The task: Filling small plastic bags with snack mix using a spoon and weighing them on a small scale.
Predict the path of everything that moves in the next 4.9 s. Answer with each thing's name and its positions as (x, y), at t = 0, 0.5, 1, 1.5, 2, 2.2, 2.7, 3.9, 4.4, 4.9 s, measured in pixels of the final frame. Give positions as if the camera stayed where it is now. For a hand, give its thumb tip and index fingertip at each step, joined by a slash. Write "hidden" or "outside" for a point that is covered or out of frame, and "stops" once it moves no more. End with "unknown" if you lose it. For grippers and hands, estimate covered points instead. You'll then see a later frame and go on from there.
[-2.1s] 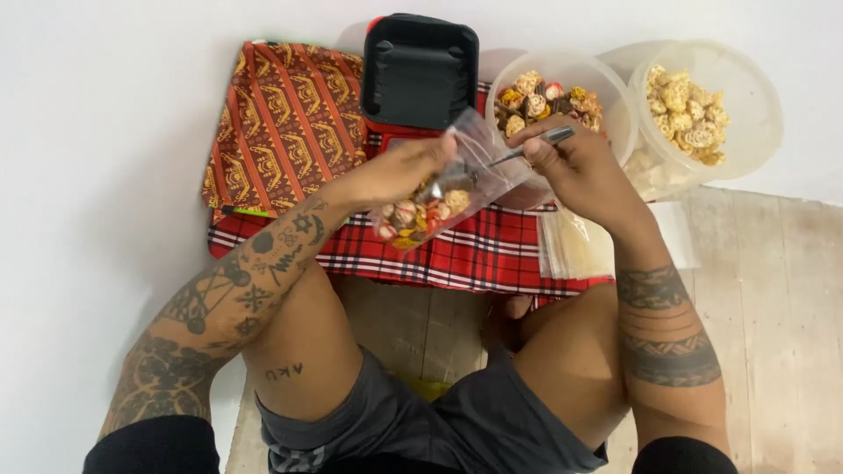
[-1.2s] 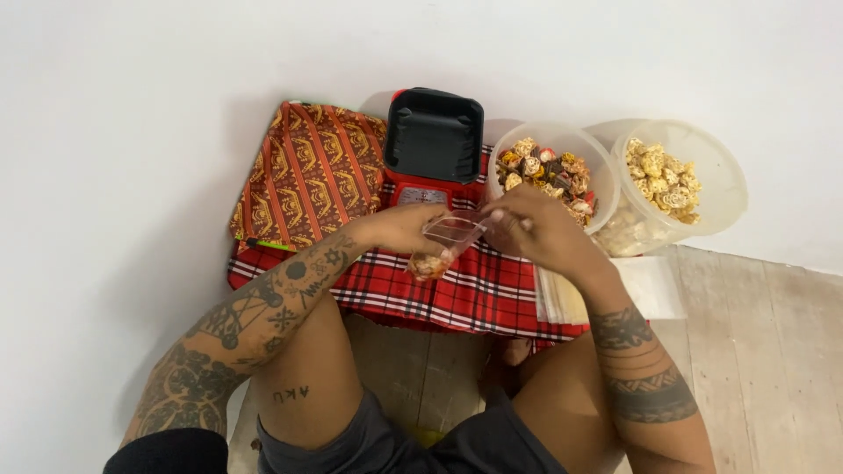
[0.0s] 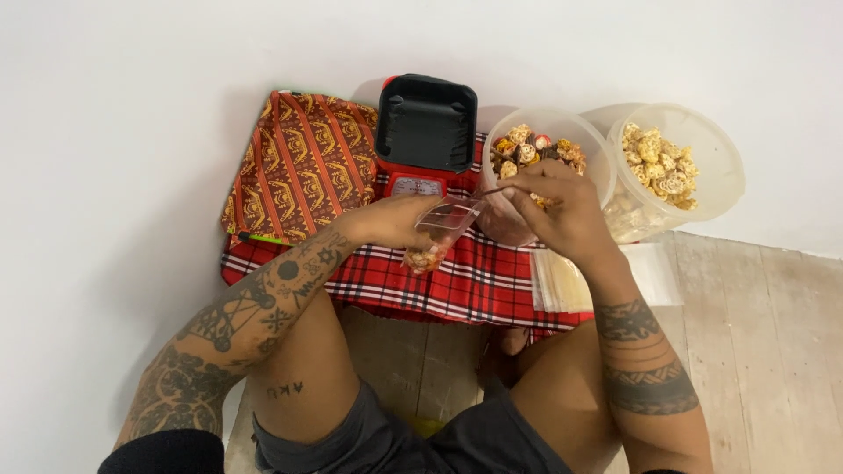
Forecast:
clear zip bag of snack mix: (441, 233) (450, 234) (458, 205) (454, 205) (452, 196) (448, 195) (439, 191) (441, 201) (439, 209) (437, 202)
long metal spoon: (477, 200) (488, 197) (499, 174) (508, 168) (498, 167) (497, 166) (507, 158) (495, 174) (491, 178) (621, 136)
left hand: (437, 249)/(445, 219) (444, 275)/(459, 237) (455, 202)/(453, 187) (437, 170)/(463, 207) (442, 174)/(453, 183) (440, 167)/(454, 180) (432, 160)/(451, 177) (435, 160)/(443, 202) (434, 166)/(431, 210) (431, 163)/(441, 203)
right hand: (508, 197)/(500, 186) (513, 197)/(503, 189) (557, 160)/(551, 154) (557, 163)/(553, 156) (546, 165)/(541, 157) (552, 160)/(544, 154) (554, 152)/(545, 147) (536, 175)/(530, 165) (528, 175)/(522, 169) (681, 123)/(672, 112)

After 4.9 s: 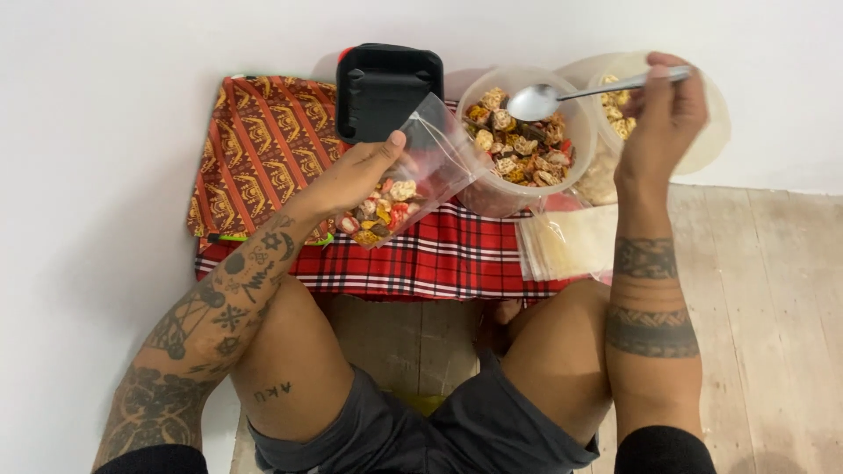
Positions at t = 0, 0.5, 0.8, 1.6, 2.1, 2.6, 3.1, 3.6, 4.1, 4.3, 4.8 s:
long metal spoon: (597, 90) (548, 112) (556, 111) (528, 114) (491, 127) (487, 128) (460, 144) (452, 152) (455, 153) (474, 131) (485, 124)
left hand: (396, 136)/(414, 178) (395, 136)/(413, 177) (395, 137)/(413, 177) (410, 146)/(416, 192) (409, 136)/(419, 197) (401, 131)/(415, 189) (402, 135)/(422, 177) (411, 130)/(419, 179) (402, 130)/(418, 165) (398, 131)/(415, 153) (391, 128)/(410, 157)
right hand: (658, 70)/(648, 58) (584, 94)/(570, 96) (598, 93)/(581, 95) (574, 91)/(560, 88) (521, 118)/(518, 113) (528, 117)/(510, 118) (506, 130)/(488, 131) (491, 138)/(477, 136) (487, 143)/(474, 141) (518, 119)/(506, 111) (524, 112)/(515, 111)

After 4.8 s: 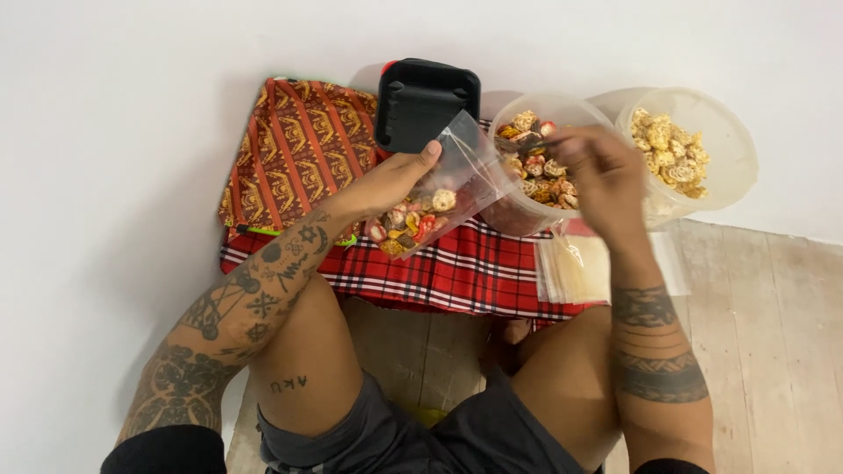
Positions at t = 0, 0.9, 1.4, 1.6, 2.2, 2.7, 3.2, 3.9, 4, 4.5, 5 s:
long metal spoon: (520, 147) (598, 127) (573, 134) (564, 141) (568, 140) (574, 132) (573, 139) (595, 139) (596, 135) (520, 148) (494, 167)
left hand: (429, 144)/(441, 173) (435, 140)/(441, 196) (430, 142)/(439, 188) (434, 142)/(437, 192) (438, 146)/(435, 194) (438, 146)/(434, 199) (436, 146)/(437, 197) (433, 153)/(423, 200) (434, 154)/(422, 201) (436, 155)/(446, 191) (432, 145)/(455, 181)
right hand: (560, 139)/(550, 137) (650, 116)/(633, 115) (618, 122)/(603, 123) (601, 135)/(588, 133) (603, 133)/(592, 131) (616, 125)/(602, 124) (614, 133)/(598, 132) (650, 129)/(630, 130) (655, 122)/(634, 122) (572, 128)/(560, 142) (520, 156)/(512, 151)

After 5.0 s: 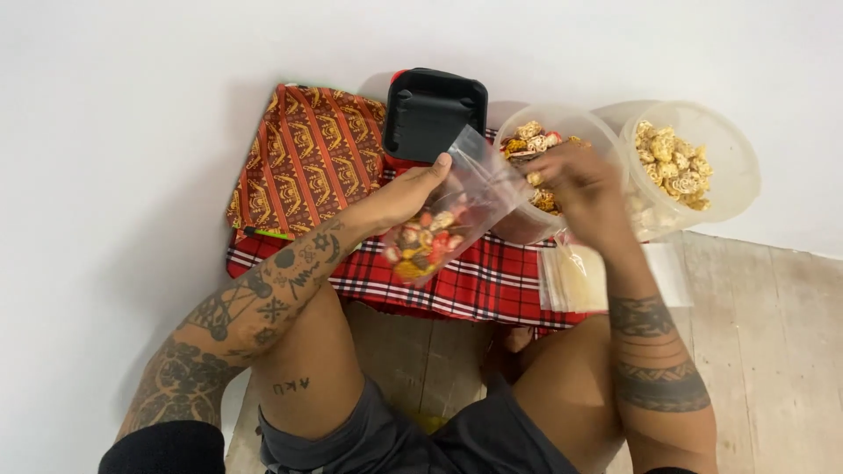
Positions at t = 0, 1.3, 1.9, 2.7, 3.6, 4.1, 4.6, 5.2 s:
clear zip bag of snack mix: (452, 211) (429, 217) (430, 227) (427, 212) (431, 212) (432, 215) stops
long metal spoon: (507, 180) (508, 176) (484, 202) (577, 150) (583, 146) (611, 132) (593, 145) (602, 144)
left hand: (446, 157)/(467, 192) (452, 162)/(458, 203) (451, 168)/(453, 213) (436, 153)/(441, 201) stops
right hand: (533, 170)/(525, 165) (545, 173)/(536, 166) (511, 203)/(499, 197) (610, 145)/(604, 142) (620, 141)/(609, 137) (639, 127)/(633, 127) (636, 139)/(618, 136) (663, 137)/(641, 134)

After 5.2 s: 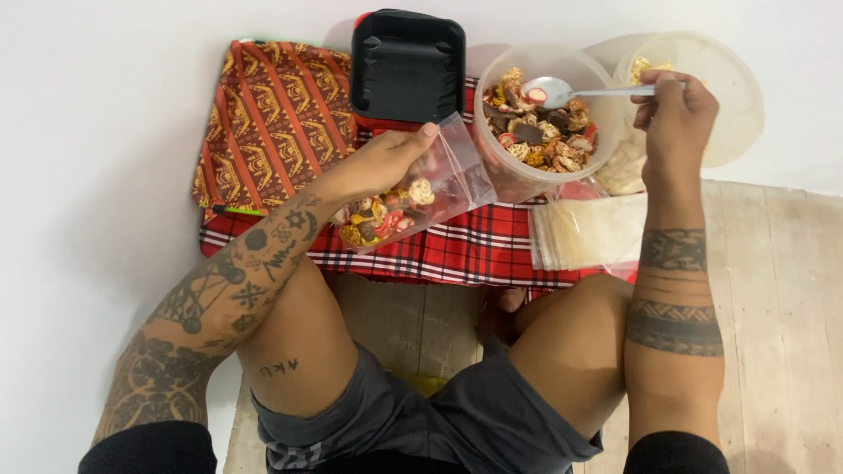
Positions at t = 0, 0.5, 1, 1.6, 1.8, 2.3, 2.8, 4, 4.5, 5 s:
clear zip bag of snack mix: (415, 187) (418, 187) (431, 169) (437, 181) (452, 180) (456, 193) (443, 191) (438, 175) (419, 166) (428, 174)
long metal spoon: (601, 92) (521, 124) (507, 122) (463, 160) (470, 154) (467, 159) (492, 137) (501, 122) (564, 77) (575, 98)
left hand: (429, 125)/(427, 173) (426, 124)/(434, 160) (425, 117)/(451, 143) (417, 168)/(449, 157) (440, 219)/(433, 161) (468, 229)/(444, 149) (470, 179)/(458, 163) (446, 189)/(465, 127) (445, 171)/(446, 143) (462, 193)/(457, 147)
right hand: (668, 81)/(644, 78) (579, 102)/(563, 102) (566, 98)/(554, 100) (476, 171)/(469, 165) (485, 159)/(476, 151) (474, 150)/(464, 142) (510, 117)/(500, 118) (546, 99)/(536, 104) (646, 71)/(632, 71) (606, 81)/(597, 97)

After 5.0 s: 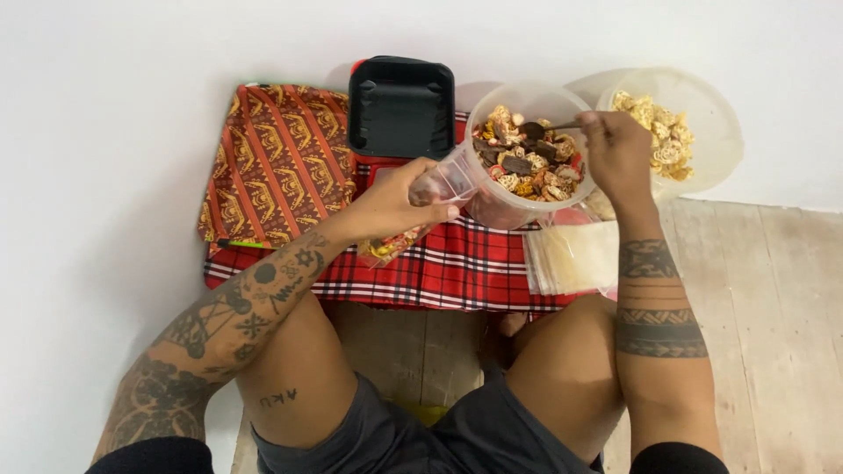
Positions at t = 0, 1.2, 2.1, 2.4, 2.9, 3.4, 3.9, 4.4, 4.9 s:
clear zip bag of snack mix: (424, 203) (416, 200) (427, 206) (422, 209) (421, 209) (421, 207) (419, 205) (409, 189) (399, 179)
long metal spoon: (560, 126) (573, 129) (479, 171) (485, 160) (486, 154) (484, 153) (485, 155) (550, 101) (528, 181)
left hand: (457, 220)/(450, 177) (462, 209)/(446, 170) (462, 218)/(439, 181) (459, 219)/(440, 180) (464, 213)/(448, 174) (460, 215)/(447, 177) (455, 210)/(444, 172) (438, 191)/(430, 159) (428, 180)/(411, 143)
right hand: (588, 111)/(581, 125) (635, 116)/(610, 118) (516, 143)/(508, 157) (538, 127)/(524, 133) (533, 142)/(525, 136) (528, 142)/(523, 136) (538, 143)/(528, 141) (633, 93)/(606, 101) (553, 210)/(542, 186)

